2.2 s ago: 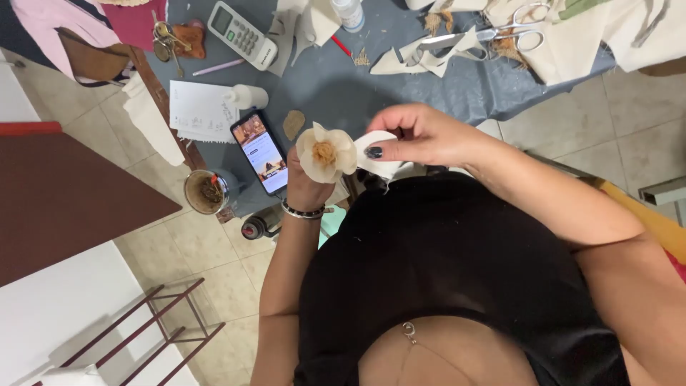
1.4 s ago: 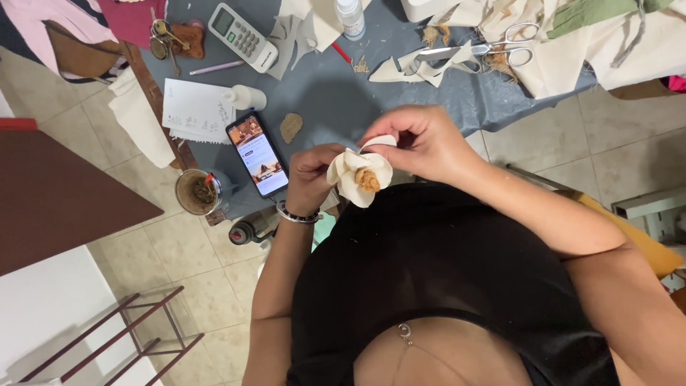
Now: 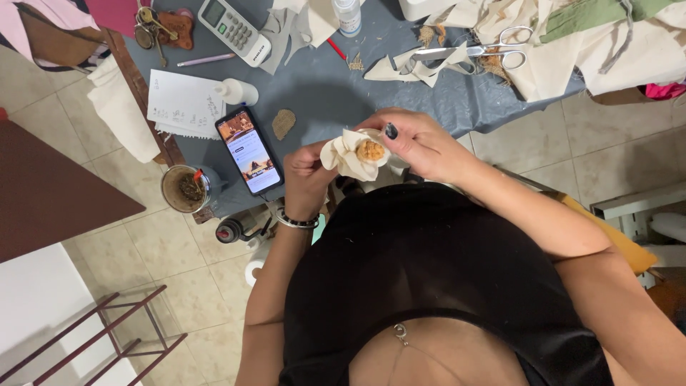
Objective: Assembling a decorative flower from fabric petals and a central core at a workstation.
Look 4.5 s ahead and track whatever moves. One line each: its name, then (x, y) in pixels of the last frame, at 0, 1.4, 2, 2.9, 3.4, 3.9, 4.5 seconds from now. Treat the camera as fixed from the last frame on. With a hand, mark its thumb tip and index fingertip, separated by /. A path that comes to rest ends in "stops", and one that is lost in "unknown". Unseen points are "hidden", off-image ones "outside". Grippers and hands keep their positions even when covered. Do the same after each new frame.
cream fabric flower with orange core: (356, 154) (341, 113) (341, 118) (349, 116) (337, 109) (335, 114) (326, 105)
string of cream fabric petals: (394, 163) (382, 130) (384, 135) (387, 142) (378, 140) (384, 126) (385, 124)
left hand: (349, 158)/(343, 144) (345, 134)/(342, 131) (340, 137)/(337, 135) (351, 136)/(340, 125) (340, 131)/(333, 129) (341, 133)/(330, 120) (333, 121)/(326, 113)
right hand: (382, 126)/(354, 132) (369, 127)/(371, 125) (376, 124)/(361, 101) (364, 129)/(365, 113) (378, 121)/(363, 114) (372, 131)/(373, 119) (375, 124)/(371, 119)

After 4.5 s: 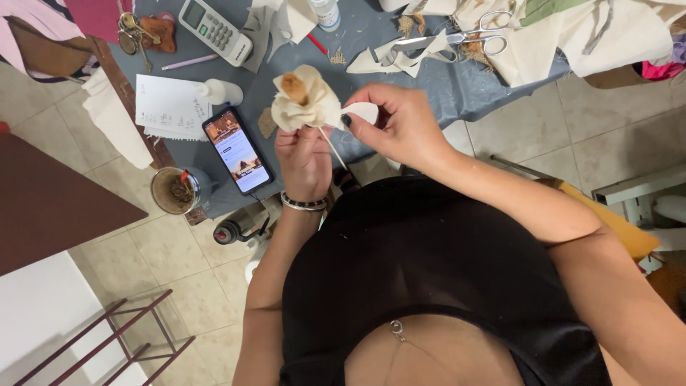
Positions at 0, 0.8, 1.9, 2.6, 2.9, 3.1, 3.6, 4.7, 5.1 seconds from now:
cream fabric flower with orange core: (304, 100) (313, 107) (311, 107) (310, 99) (319, 101) (321, 100) (323, 103) (322, 102) (318, 95)
string of cream fabric petals: (360, 115) (363, 121) (362, 121) (368, 120) (369, 115) (372, 120) (374, 121) (369, 112) (364, 116)
left hand: (313, 116)/(306, 108) (324, 125)/(307, 102) (322, 126)/(307, 98) (317, 119)/(300, 107) (327, 122)/(309, 110) (325, 122)/(311, 111) (325, 126)/(314, 125) (320, 122)/(314, 127) (312, 118)/(310, 123)
right hand: (350, 115)/(345, 110) (342, 120)/(338, 94) (339, 115)/(336, 102) (354, 125)/(345, 105) (352, 118)/(342, 106) (350, 122)/(344, 109) (359, 116)/(355, 104) (353, 111)/(355, 99) (354, 111)/(341, 97)

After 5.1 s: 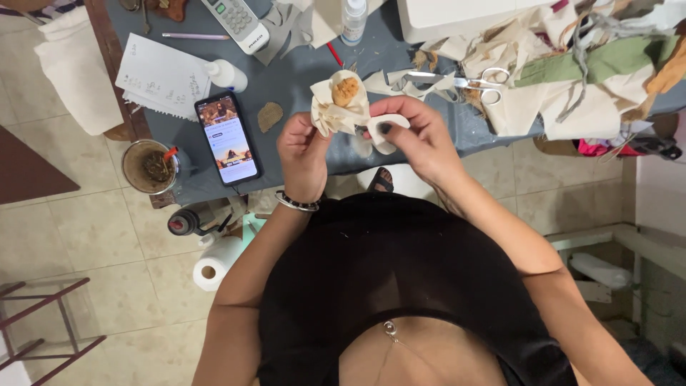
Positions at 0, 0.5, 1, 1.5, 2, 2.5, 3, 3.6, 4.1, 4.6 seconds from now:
cream fabric flower with orange core: (340, 102) (349, 108) (347, 104) (354, 109) (357, 125) (359, 128) (360, 126) (372, 150) (375, 220) (379, 221)
string of cream fabric petals: (386, 131) (388, 130) (371, 144) (363, 146) (367, 154) (371, 162) (382, 153) (384, 186) hidden hidden
left hand: (329, 122)/(326, 126) (343, 129)/(334, 131) (342, 124)/(338, 122) (346, 131)/(343, 131) (347, 147)/(345, 139) (356, 151)/(344, 140) (354, 147)/(352, 139) (360, 172)/(359, 165) (358, 217)/(364, 210) (355, 214)/(369, 208)
right hand: (379, 124)/(367, 108) (368, 126)/(374, 113) (362, 126)/(361, 121) (363, 132)/(369, 118) (362, 147)/(368, 133) (367, 145)/(371, 132) (369, 159)/(369, 128) (386, 193)/(381, 140) (350, 207)/(332, 205) (357, 209)/(350, 206)

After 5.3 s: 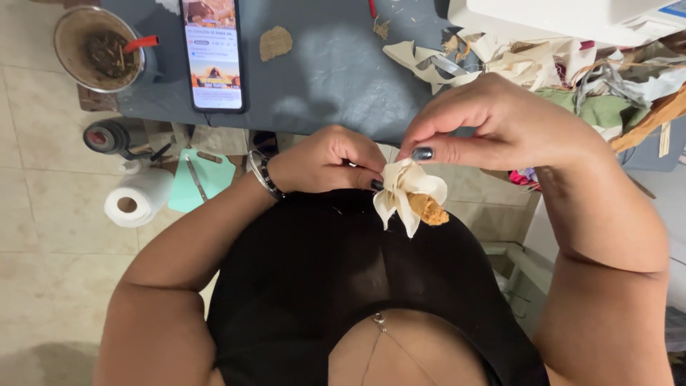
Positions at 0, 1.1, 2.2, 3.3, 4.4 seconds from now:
cream fabric flower with orange core: (409, 197) (410, 198) (379, 104) (389, 96) (376, 93)
left hand: (382, 187)/(393, 182) (379, 185)/(393, 178) (363, 122)/(373, 113) (366, 123)/(375, 99) (357, 114)/(364, 87)
right hand: (422, 158)/(402, 154) (444, 158)/(423, 151) (446, 114)/(406, 82) (419, 128)/(429, 108) (399, 131)/(416, 123)

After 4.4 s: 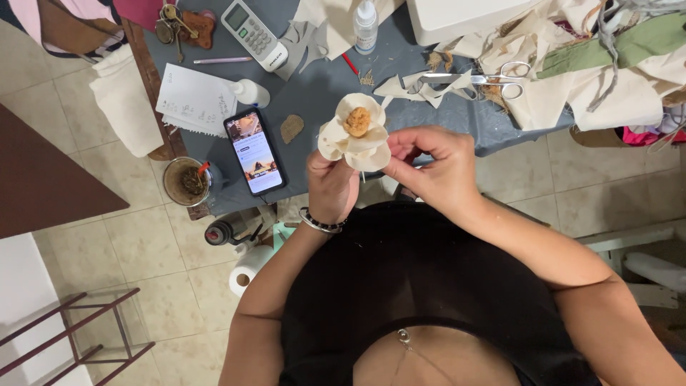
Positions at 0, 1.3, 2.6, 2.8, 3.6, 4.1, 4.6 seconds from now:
cream fabric flower with orange core: (355, 132) (357, 146) (377, 148) (378, 150) (390, 149) (370, 155) (358, 164)
string of cream fabric petals: hidden (393, 148) (417, 162) (419, 162) (423, 156) (428, 157) (432, 147)
left hand: (355, 152)/(353, 129) (366, 166)/(362, 138) (369, 163)/(370, 169) (371, 171)/(372, 172) (379, 166)/(377, 157) (368, 170)/(364, 150) (366, 175)/(366, 158)
right hand: (375, 156)/(386, 144) (394, 157)/(389, 119) (385, 160)/(397, 145) (388, 158)/(401, 145) (393, 162)/(404, 147) (412, 174)/(396, 146) (413, 143)/(403, 135)

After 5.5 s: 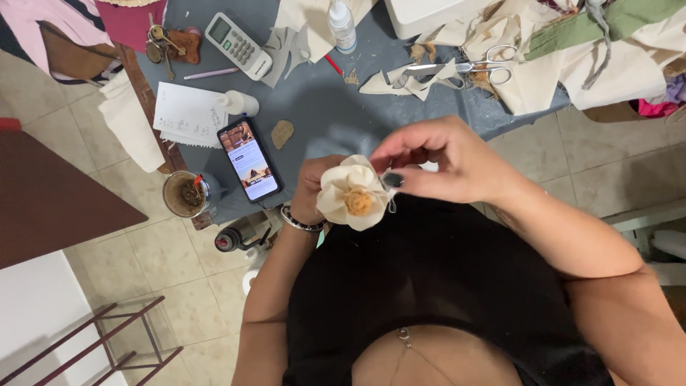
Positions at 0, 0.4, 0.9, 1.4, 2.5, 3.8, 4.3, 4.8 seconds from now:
cream fabric flower with orange core: (353, 194) (365, 209) (358, 211) (368, 217) (349, 157) (300, 113) (267, 116) (318, 101)
string of cream fabric petals: (390, 184) (394, 188) (376, 173) hidden (386, 157) (329, 158) (271, 154) (357, 127)
left hand: (334, 200)/(348, 188) (349, 205)/(362, 196) (344, 202)/(361, 195) (353, 206)/(367, 200) (342, 169)/(348, 162) (313, 136)/(303, 123) (278, 136)/(272, 123) (323, 123)/(316, 113)
right hand: (385, 179)/(369, 165) (379, 174)/(372, 171) (395, 189)/(394, 188) (384, 184)/(379, 178) (385, 164)/(384, 140) (326, 140)/(314, 92) (264, 127)/(266, 92) (332, 90)/(312, 56)

